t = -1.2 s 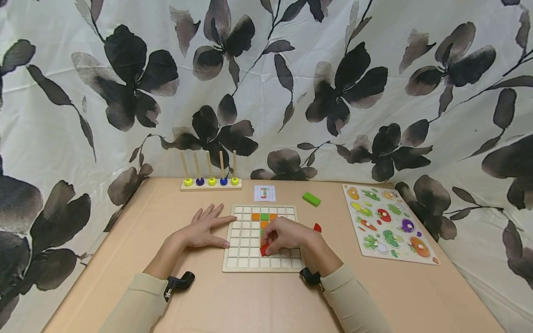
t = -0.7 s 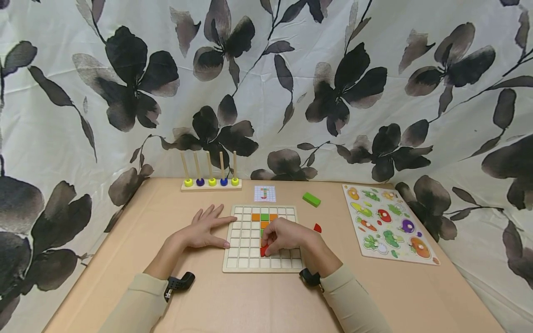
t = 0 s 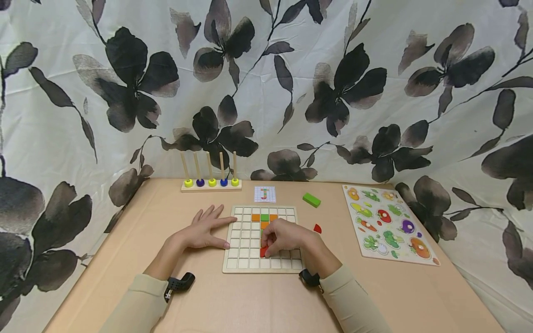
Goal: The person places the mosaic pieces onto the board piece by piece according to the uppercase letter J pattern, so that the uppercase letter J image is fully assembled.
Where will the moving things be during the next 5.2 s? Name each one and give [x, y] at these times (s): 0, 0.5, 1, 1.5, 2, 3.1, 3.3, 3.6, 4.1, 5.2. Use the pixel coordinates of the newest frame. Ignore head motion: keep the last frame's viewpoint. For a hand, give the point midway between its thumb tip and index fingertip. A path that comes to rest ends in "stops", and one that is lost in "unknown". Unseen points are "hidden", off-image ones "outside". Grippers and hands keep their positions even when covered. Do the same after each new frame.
red quarter-circle mosaic piece: [317, 228] [317, 228] [317, 228] [317, 228] [317, 228] [316, 228] [316, 228] [317, 226] [317, 224] [305, 224]
right hand: [263, 255] [263, 248] [274, 226] [289, 216] [300, 214] [314, 229] [315, 230] [314, 230] [313, 230] [305, 225]

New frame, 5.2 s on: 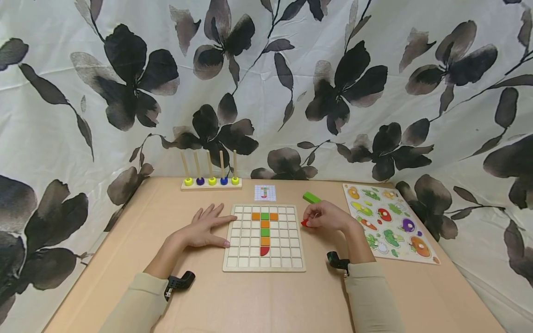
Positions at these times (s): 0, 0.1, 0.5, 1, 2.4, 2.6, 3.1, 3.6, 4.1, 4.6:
red quarter-circle mosaic piece: [305, 223] [302, 222] [291, 221] [275, 220] [257, 241] [255, 243] [254, 250] stops
right hand: [305, 224] [302, 224] [290, 223] [274, 222] [254, 244] [253, 247] [252, 255] stops

